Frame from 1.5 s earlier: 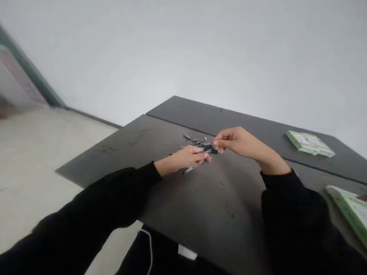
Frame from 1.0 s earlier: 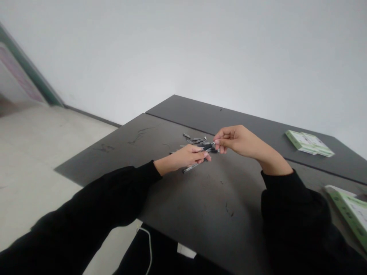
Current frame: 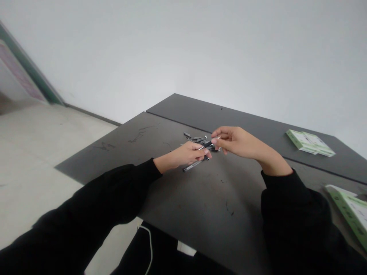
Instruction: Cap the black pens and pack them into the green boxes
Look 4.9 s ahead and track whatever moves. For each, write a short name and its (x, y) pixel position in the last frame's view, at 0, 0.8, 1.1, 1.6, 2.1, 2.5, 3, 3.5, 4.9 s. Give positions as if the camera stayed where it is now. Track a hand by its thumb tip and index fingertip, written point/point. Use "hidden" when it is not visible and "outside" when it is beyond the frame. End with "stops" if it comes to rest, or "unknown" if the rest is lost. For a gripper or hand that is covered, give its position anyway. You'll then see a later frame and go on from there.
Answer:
black gel pen: (204, 147) (203, 147) (201, 142) (206, 147) (205, 145) (201, 142) (202, 141) (210, 155) (325, 187)
clear pen cap with black clip: hidden hidden hidden hidden hidden (209, 157) (224, 144) (234, 145) hidden
left hand: (211, 152)/(211, 159) (207, 152)/(207, 158) (205, 147)/(206, 155) (210, 152)/(210, 158) (213, 150)/(216, 155) (211, 146)/(211, 151) (209, 143)/(210, 152) (214, 158)/(209, 166) (193, 109)/(196, 114)
right hand: (212, 142)/(214, 143) (211, 141)/(213, 144) (219, 133)/(215, 132) (226, 153)/(228, 149) (223, 152)/(221, 146) (208, 158)/(215, 149) (225, 144)/(225, 144) (233, 144)/(230, 143) (306, 171)/(325, 183)

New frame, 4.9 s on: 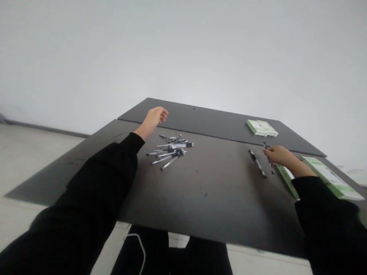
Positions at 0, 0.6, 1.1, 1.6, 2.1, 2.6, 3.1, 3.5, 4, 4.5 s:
black gel pen: (269, 158) (259, 160) stops
black gel pen: (171, 161) (171, 161) (171, 163) (189, 149) (164, 118) (163, 123) (161, 122) (179, 133) (183, 138) (184, 140)
thin pen ink refill: hidden hidden hidden hidden hidden (167, 138) (181, 115) (189, 144) (191, 144) (211, 121)
left hand: (164, 111)/(167, 115) (158, 125)/(159, 129) (161, 127)/(162, 132) (174, 121)/(173, 128) (165, 110)/(170, 118) (167, 114)/(168, 123) (171, 114)/(174, 119) (191, 133)/(189, 140) (197, 139)/(194, 146) (190, 135)/(192, 147)
right hand: (259, 150)/(270, 155) (215, 145)/(213, 143) (173, 156)/(181, 159) (188, 148)/(192, 156) (172, 131)/(172, 134) (169, 142)/(168, 145) (187, 115)/(190, 116) (191, 133)/(192, 138) (192, 136)/(193, 141) (225, 105)/(221, 115)

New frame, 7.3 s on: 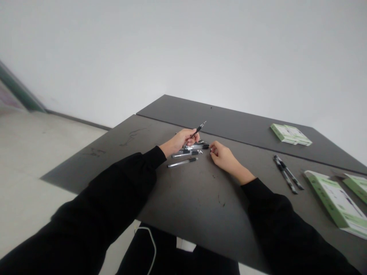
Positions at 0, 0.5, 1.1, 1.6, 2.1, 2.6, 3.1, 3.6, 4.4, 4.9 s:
black gel pen: (194, 134) (195, 135) (199, 138) (202, 143) (203, 144) (206, 143) (209, 142) (210, 140) (212, 137) (210, 137)
small silver pen tip: hidden (212, 150) (222, 139) (219, 134) (221, 133) (217, 137) (222, 132) hidden hidden hidden
left hand: (197, 129)/(198, 141) (197, 130)/(198, 142) (203, 134)/(201, 146) (207, 138)/(204, 151) (208, 139)/(205, 152) (214, 146)/(205, 148) (214, 137)/(212, 148) (215, 139)/(210, 148) (213, 135)/(212, 145) (210, 133)/(210, 138)
right hand: (213, 154)/(208, 150) (214, 151)/(212, 152) (224, 139)/(220, 140) (221, 132)/(220, 134) (222, 132)/(221, 134) (217, 135)/(216, 137) (215, 137)/(211, 136) (223, 129)/(215, 139) (228, 125)/(225, 127) (230, 125)/(225, 126)

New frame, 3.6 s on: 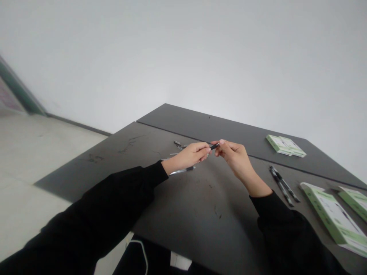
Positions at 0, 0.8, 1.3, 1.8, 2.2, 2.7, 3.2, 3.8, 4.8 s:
black gel pen: (208, 150) (210, 147) (208, 147) (203, 141) (163, 118) (184, 128) (208, 153) (211, 153) (281, 183)
clear pen cap with black clip: hidden hidden hidden hidden (176, 142) (218, 126) (234, 147) (227, 151) hidden
left hand: (213, 149)/(208, 157) (211, 145)/(210, 154) (208, 143)/(207, 148) (203, 142)/(203, 150) (166, 117)/(170, 121) (187, 129)/(190, 135) (207, 152)/(208, 159) (208, 154)/(209, 159) (202, 152)/(202, 149)
right hand: (220, 140)/(213, 149) (224, 136)/(222, 138) (226, 136)/(222, 137) (220, 132)/(216, 134) (174, 139)/(175, 137) (213, 127)/(214, 121) (238, 144)/(239, 146) (228, 148)/(232, 148) (273, 167)/(275, 170)

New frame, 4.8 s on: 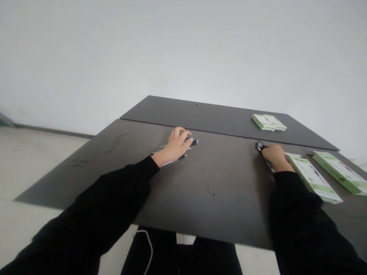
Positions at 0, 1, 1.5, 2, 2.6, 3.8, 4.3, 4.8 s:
black gel pen: hidden (180, 146) (169, 124) (176, 127) (176, 129) (184, 130) (187, 134) (184, 136)
thin pen ink refill: hidden hidden hidden hidden (193, 144) (197, 121) (216, 111) (214, 111)
left hand: (191, 139)/(191, 137) (192, 142)/(189, 146) (172, 122)/(175, 126) (178, 127)/(180, 132) (178, 130)/(180, 134) (190, 130)/(187, 138) (189, 133)/(192, 142) (189, 133)/(183, 143)
right hand: (258, 143)/(261, 146) (195, 149)/(192, 151) (196, 134)/(192, 134) (194, 141)/(191, 144) (197, 146)/(198, 147) (196, 118)/(196, 126) (219, 98)/(217, 110) (216, 100)/(214, 111)

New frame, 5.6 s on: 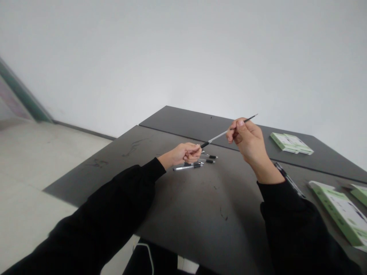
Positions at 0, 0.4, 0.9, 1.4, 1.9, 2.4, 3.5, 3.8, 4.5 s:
black gel pen: (198, 149) (198, 148) (190, 138) (191, 139) (193, 136) (198, 143) (196, 144) (196, 144) (197, 141)
thin pen ink refill: (233, 128) (217, 135) hidden hidden hidden hidden hidden hidden hidden
small silver pen tip: hidden hidden hidden (202, 141) (200, 135) (206, 133) (209, 137) (209, 141) (211, 136)
left hand: (202, 147)/(193, 155) (202, 146)/(194, 155) (192, 135)/(193, 144) (192, 136)/(194, 145) (201, 136)/(198, 143) (202, 139)/(201, 150) (200, 140)/(196, 150) (200, 143)/(196, 151) (202, 144)/(201, 146)
right hand: (240, 118)/(234, 127) (218, 132)/(213, 137) (205, 149)/(200, 148) (206, 145)/(200, 144) (197, 132)/(197, 135) (204, 134)/(204, 137) (208, 135)/(208, 136) (210, 139)/(210, 139) (215, 136)/(214, 132)

